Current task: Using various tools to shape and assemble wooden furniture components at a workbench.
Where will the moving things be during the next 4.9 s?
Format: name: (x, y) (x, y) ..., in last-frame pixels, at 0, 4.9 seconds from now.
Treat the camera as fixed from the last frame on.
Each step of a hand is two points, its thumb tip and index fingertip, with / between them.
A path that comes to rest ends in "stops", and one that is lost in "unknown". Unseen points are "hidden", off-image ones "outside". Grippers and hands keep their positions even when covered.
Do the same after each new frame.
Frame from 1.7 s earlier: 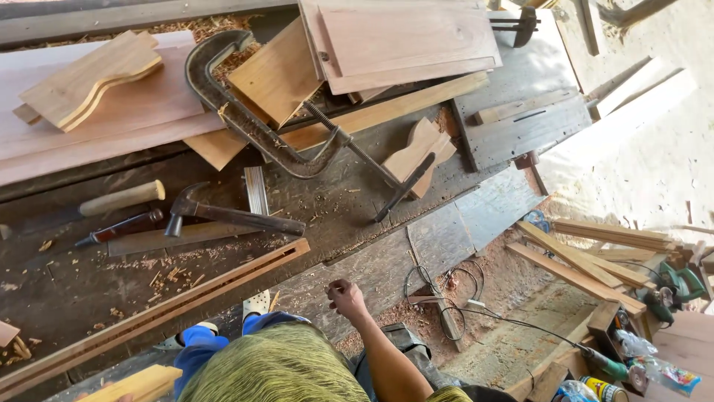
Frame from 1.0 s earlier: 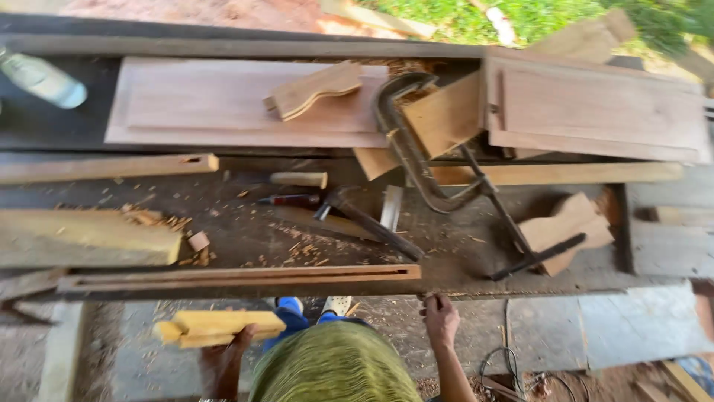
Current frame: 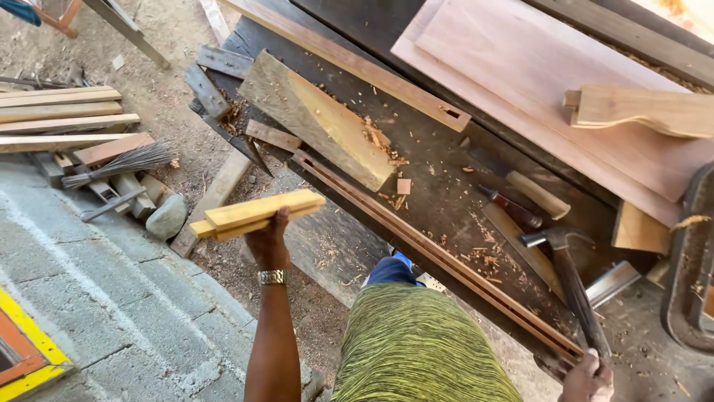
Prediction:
short yellow grooved wooden piece with tenons: (258, 214) (213, 165)
left hand: (285, 209)/(262, 200) (240, 163)/(209, 159)

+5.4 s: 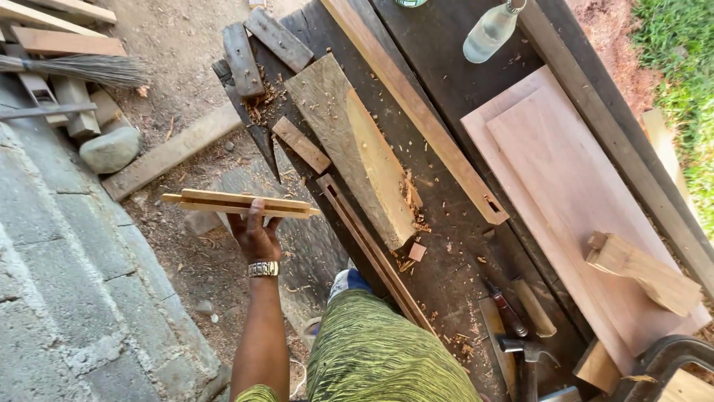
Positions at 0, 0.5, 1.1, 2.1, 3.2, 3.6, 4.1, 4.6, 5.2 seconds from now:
short yellow grooved wooden piece with tenons: (240, 204) (237, 195) (440, 257) (426, 374) (430, 355) outside outside (433, 332) (517, 313)
large metal C-clamp: (664, 366) (664, 366) (664, 366) (664, 366) (664, 366) (664, 366) (664, 366) (642, 354) (610, 351)
left hand: (257, 203)/(236, 194) (251, 197)/(236, 187) (433, 277)/(436, 261) (439, 365)/(450, 363) (438, 354)/(433, 354) outside/(469, 386) outside/(486, 395) (435, 342)/(437, 320) (521, 338)/(513, 307)

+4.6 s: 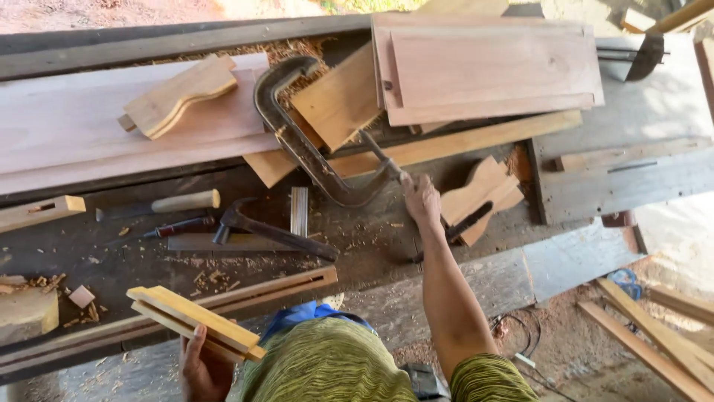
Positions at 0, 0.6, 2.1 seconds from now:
short yellow grooved wooden piece with tenons: (196, 324) (239, 233) (294, 213)
large metal C-clamp: (303, 153) (310, 162) (306, 175)
long yellowish wooden rail: (457, 144) (457, 144) (546, 146)
left hand: (199, 328)/(198, 312) (250, 243)/(245, 230) (303, 232)/(297, 206)
right hand: (405, 175)/(417, 175) (389, 224)/(398, 231) (576, 179)/(578, 175)

